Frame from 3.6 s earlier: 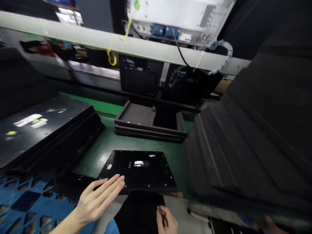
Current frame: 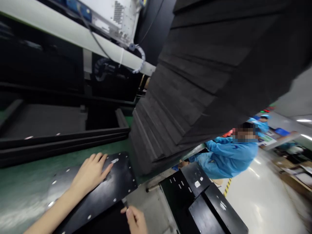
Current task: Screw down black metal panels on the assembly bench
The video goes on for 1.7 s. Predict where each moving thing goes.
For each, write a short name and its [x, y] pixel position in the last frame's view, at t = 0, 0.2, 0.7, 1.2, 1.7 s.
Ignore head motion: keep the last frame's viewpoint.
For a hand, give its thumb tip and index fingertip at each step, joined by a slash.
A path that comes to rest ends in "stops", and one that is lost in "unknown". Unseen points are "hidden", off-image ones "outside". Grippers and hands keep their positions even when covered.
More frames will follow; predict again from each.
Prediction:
black metal panel with long white label: [95, 190] [95, 190] [95, 190] [97, 182] [81, 193]
small thin dark hand tool: hidden [127, 204] [125, 198] [129, 196] [126, 196]
left hand: [110, 164]/[107, 156] [111, 162]/[106, 156] [110, 161]/[104, 154] [105, 196]/[111, 179] [99, 160]/[101, 159]

